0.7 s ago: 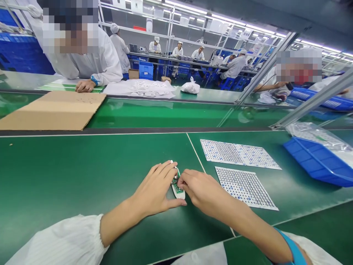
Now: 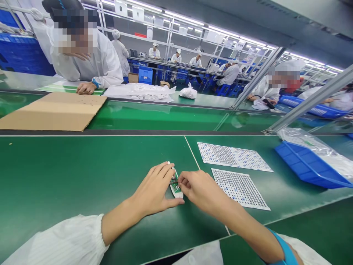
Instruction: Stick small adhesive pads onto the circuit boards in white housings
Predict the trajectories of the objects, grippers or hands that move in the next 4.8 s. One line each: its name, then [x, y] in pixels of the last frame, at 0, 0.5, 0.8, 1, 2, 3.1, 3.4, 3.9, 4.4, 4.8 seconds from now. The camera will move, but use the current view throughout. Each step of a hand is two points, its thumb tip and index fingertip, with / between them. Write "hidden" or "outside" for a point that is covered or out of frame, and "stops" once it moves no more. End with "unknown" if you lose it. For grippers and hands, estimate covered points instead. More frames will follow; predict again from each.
left hand: [183, 203]/[177, 177] [176, 196]/[177, 178] [176, 196]/[178, 177] [177, 196]/[177, 177] [182, 201]/[175, 177] stops
right hand: [185, 183]/[183, 189] [184, 187]/[185, 193] [183, 187]/[183, 193] [185, 187]/[185, 194] [193, 161]/[192, 165] [181, 190]/[179, 192] [182, 191]/[181, 194] [178, 186]/[173, 190] [179, 189]/[174, 186] [178, 186]/[175, 188]

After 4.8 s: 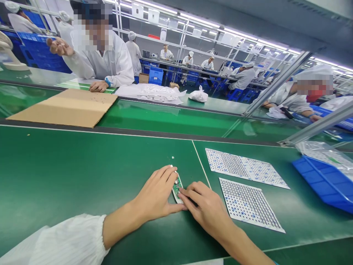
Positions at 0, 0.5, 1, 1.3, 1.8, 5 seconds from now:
right hand: [183, 193]/[179, 194] [182, 193]/[180, 197] [196, 191]/[185, 184] [189, 186]/[184, 189] [187, 200]/[175, 195] [247, 194]/[237, 186]

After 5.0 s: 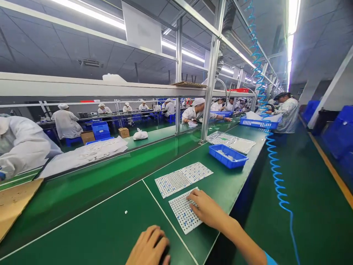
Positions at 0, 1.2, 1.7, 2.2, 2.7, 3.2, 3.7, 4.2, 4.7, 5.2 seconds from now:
long sheet of adhesive pads: [185, 177] [185, 177] [185, 177] [185, 177] [185, 177] [177, 181] [174, 185] [175, 185] stops
right hand: [193, 204]/[186, 202] [197, 213]/[184, 207] outside [193, 219]/[186, 211] [189, 197]/[184, 191] [162, 181]/[161, 177] [185, 159]/[186, 156] [177, 169]/[178, 167] [176, 171]/[177, 170] [177, 172]/[178, 170]

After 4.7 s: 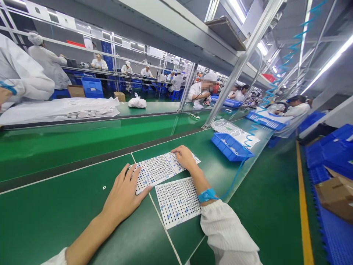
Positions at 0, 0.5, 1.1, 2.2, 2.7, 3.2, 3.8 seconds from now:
long sheet of adhesive pads: [168, 165] [169, 165] [169, 165] [160, 158] stops
right hand: [171, 151]/[172, 150] [171, 152]/[173, 150] [171, 150]/[173, 149] [198, 138]/[197, 139] [246, 128]/[245, 129] [216, 142]/[217, 144] [179, 201]/[175, 199]

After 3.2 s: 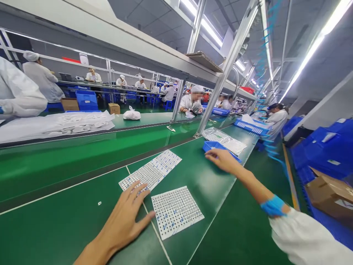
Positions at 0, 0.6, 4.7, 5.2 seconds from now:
white housing with green circuit board: hidden hidden [129, 257] outside
square sheet of adhesive pads: [176, 211] [174, 211] [186, 211] [186, 211]
left hand: [152, 212]/[150, 191] [167, 235]/[163, 202] [132, 248]/[128, 236] outside/[137, 242]
right hand: [205, 152]/[206, 153] [173, 211]/[170, 210] [167, 169]/[166, 170] outside

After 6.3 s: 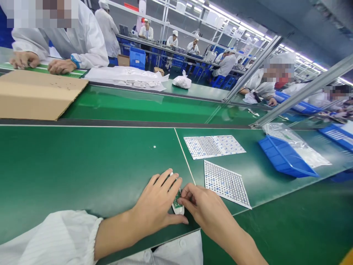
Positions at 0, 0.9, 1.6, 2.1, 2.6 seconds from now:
white housing with green circuit board: [176, 197] [177, 196] [170, 195] [146, 184] [148, 185]
left hand: [189, 225]/[182, 183] [187, 216]/[182, 181] [177, 215]/[175, 172] [154, 203]/[150, 159] [156, 206]/[153, 163]
right hand: [184, 198]/[185, 202] [189, 202]/[185, 210] [186, 184]/[187, 192] [162, 159]/[158, 159] [159, 186]/[156, 185]

